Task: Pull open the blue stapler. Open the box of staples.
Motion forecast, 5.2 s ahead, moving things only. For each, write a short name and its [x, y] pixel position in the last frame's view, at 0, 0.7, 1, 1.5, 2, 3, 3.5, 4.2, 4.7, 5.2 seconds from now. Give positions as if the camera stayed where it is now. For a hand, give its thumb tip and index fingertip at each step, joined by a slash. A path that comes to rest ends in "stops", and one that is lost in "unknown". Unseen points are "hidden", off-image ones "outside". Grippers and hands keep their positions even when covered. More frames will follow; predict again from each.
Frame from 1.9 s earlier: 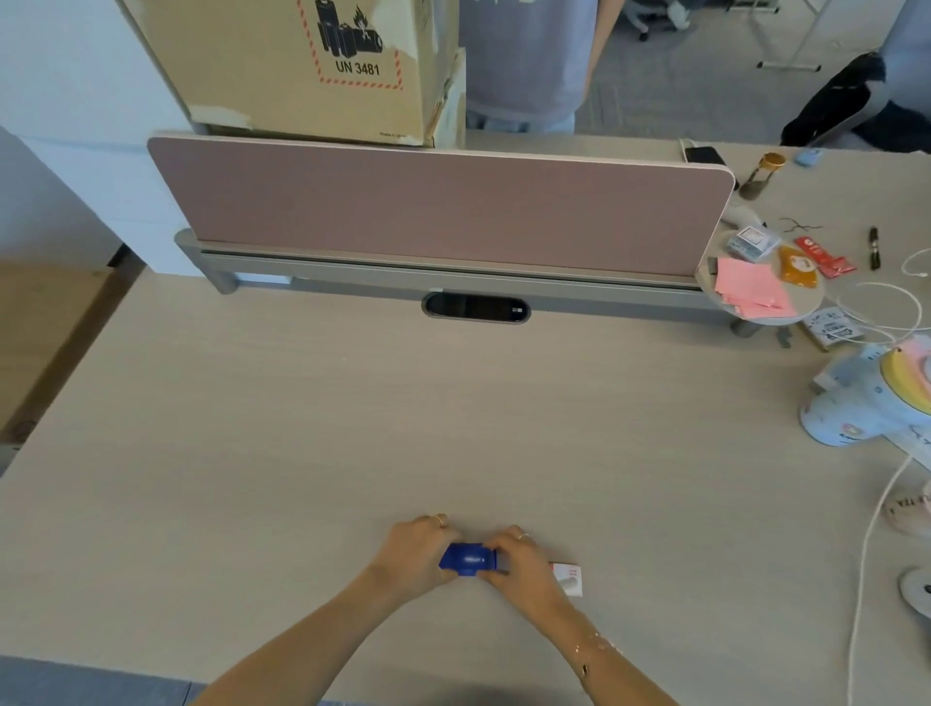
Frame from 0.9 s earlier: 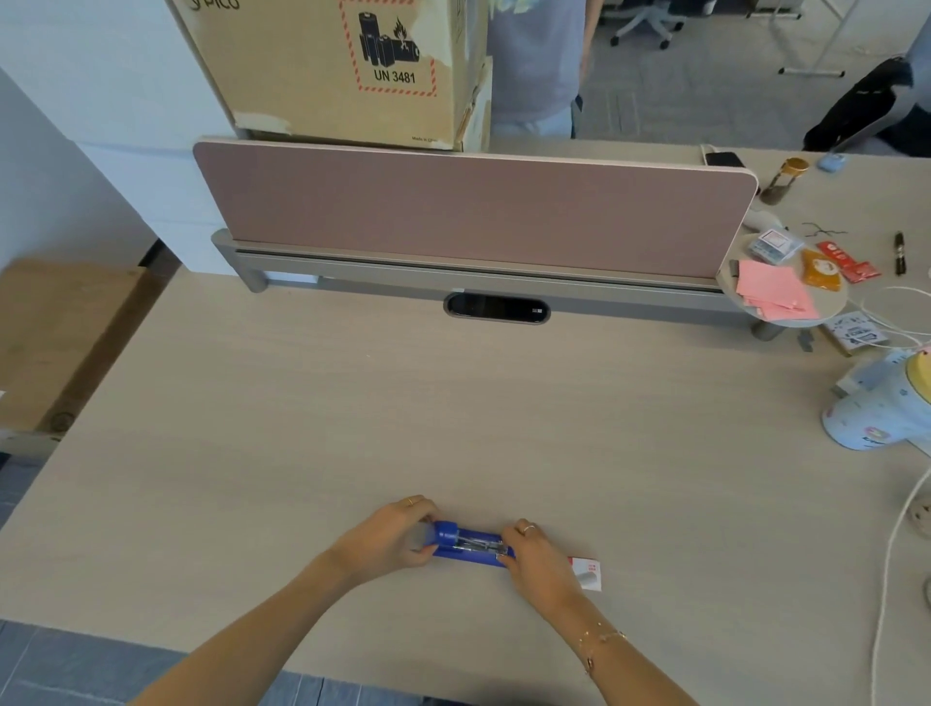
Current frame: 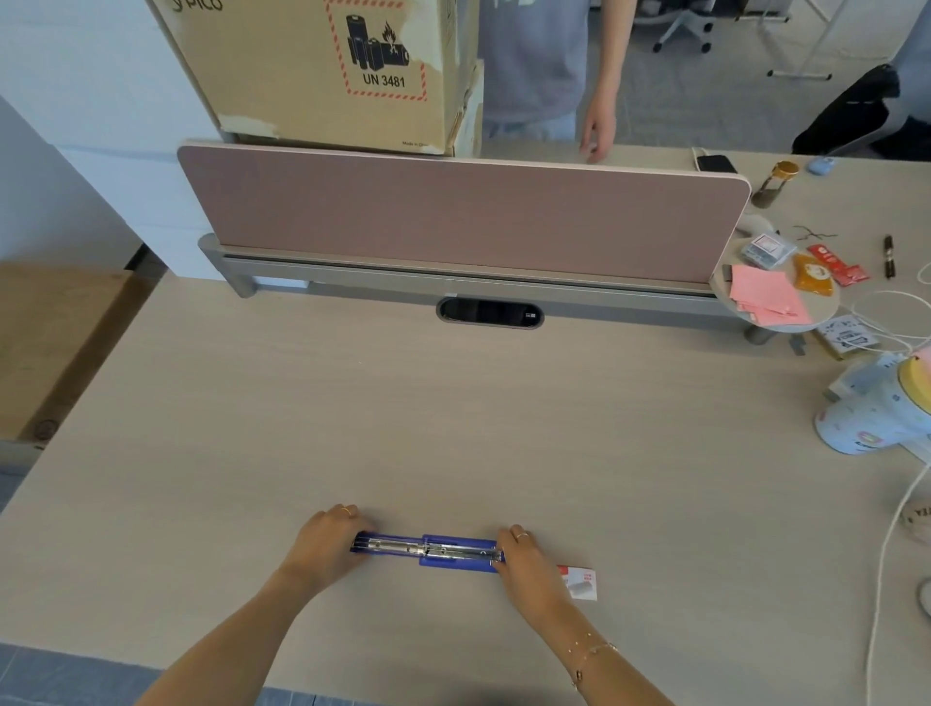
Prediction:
small red and white staple box: [576, 582] [569, 582] [575, 581] [591, 567] [592, 568] [602, 572] [598, 568] [576, 571] [570, 578] [582, 591]
left hand: [355, 561]/[365, 548] [451, 546]/[455, 519] [532, 579]/[530, 544] [554, 576]/[549, 547] [558, 571]/[552, 547] [531, 564]/[529, 548] [527, 568]/[524, 550] [502, 612]/[508, 566] [451, 610]/[458, 561] [510, 602]/[517, 573]
right hand: [501, 558]/[497, 540] [562, 590]/[565, 559] [579, 612]/[577, 573] [589, 592]/[589, 556] [593, 585]/[589, 552] [603, 590]/[602, 554] [603, 589]/[601, 555] [557, 570]/[553, 556] [560, 571]/[556, 556] [561, 590]/[569, 585]

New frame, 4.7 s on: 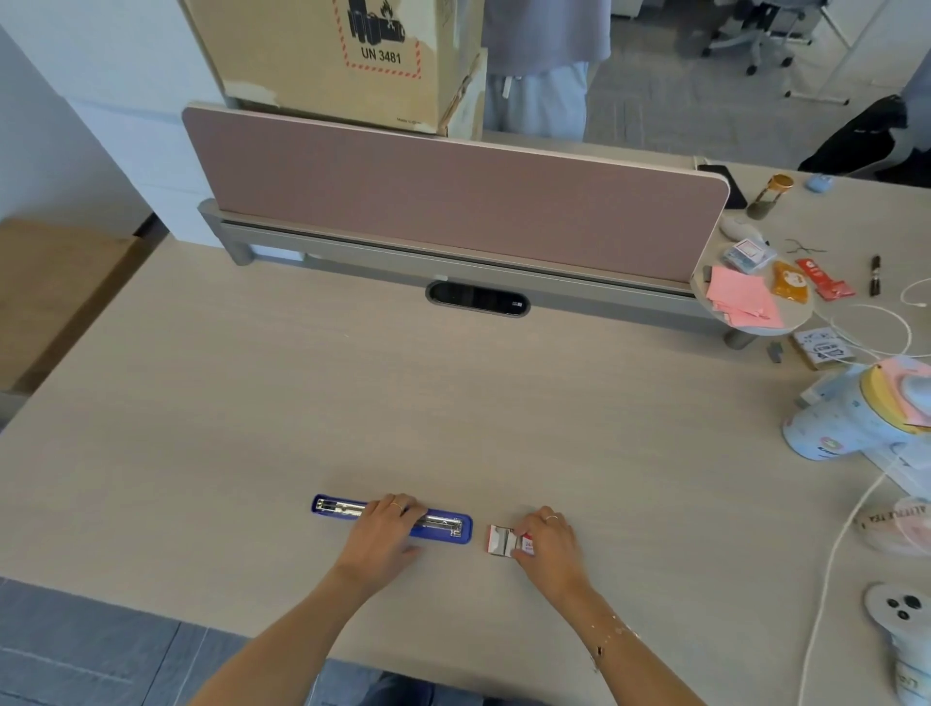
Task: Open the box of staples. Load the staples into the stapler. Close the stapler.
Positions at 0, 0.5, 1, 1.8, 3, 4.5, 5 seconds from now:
blue stapler: [419, 521] [419, 521] [419, 521] [395, 515] [421, 519] [428, 517] [449, 522]
small red and white staple box: [518, 543] [517, 551] [542, 555] stops
silver strip of staples: hidden hidden [498, 528] [455, 521] [445, 523] [445, 523] hidden
left hand: [409, 573]/[420, 529] [465, 571]/[475, 543] [487, 534]/[480, 526] [434, 528]/[437, 522] [416, 548]/[421, 533] [406, 519]/[411, 496] [428, 532]/[438, 516]
right hand: [518, 546]/[516, 532] [516, 563]/[523, 557] [498, 537]/[511, 542] [460, 531]/[462, 525] [461, 524]/[461, 515] [465, 529]/[464, 514] [472, 540]/[468, 523]

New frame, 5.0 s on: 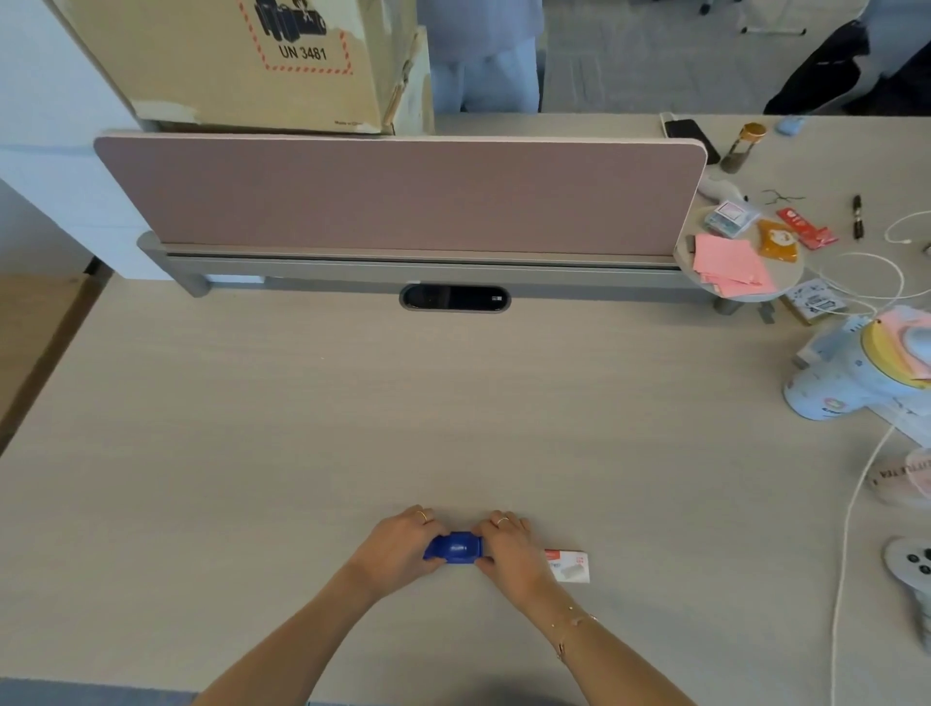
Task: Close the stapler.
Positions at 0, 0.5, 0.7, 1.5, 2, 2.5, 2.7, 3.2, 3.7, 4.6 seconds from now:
blue stapler: [457, 547] [435, 551] [435, 551] [435, 550] [433, 550] [442, 510] [457, 445] [476, 361] [477, 328] [477, 323]
left hand: [436, 560]/[444, 542] [392, 576]/[400, 551] [390, 587]/[399, 556] [400, 549]/[407, 530] [399, 553]/[405, 536] [406, 516]/[417, 500] [424, 451]/[432, 434] [445, 367]/[452, 362] [451, 334]/[455, 330] [450, 329]/[456, 318]
right hand: [483, 559]/[477, 541] [468, 559]/[463, 540] [473, 561]/[466, 545] [471, 588]/[465, 560] [462, 622]/[464, 563] [487, 548]/[478, 521] [502, 477]/[492, 452] [507, 371]/[503, 356] [506, 336]/[503, 325] [503, 330]/[503, 316]

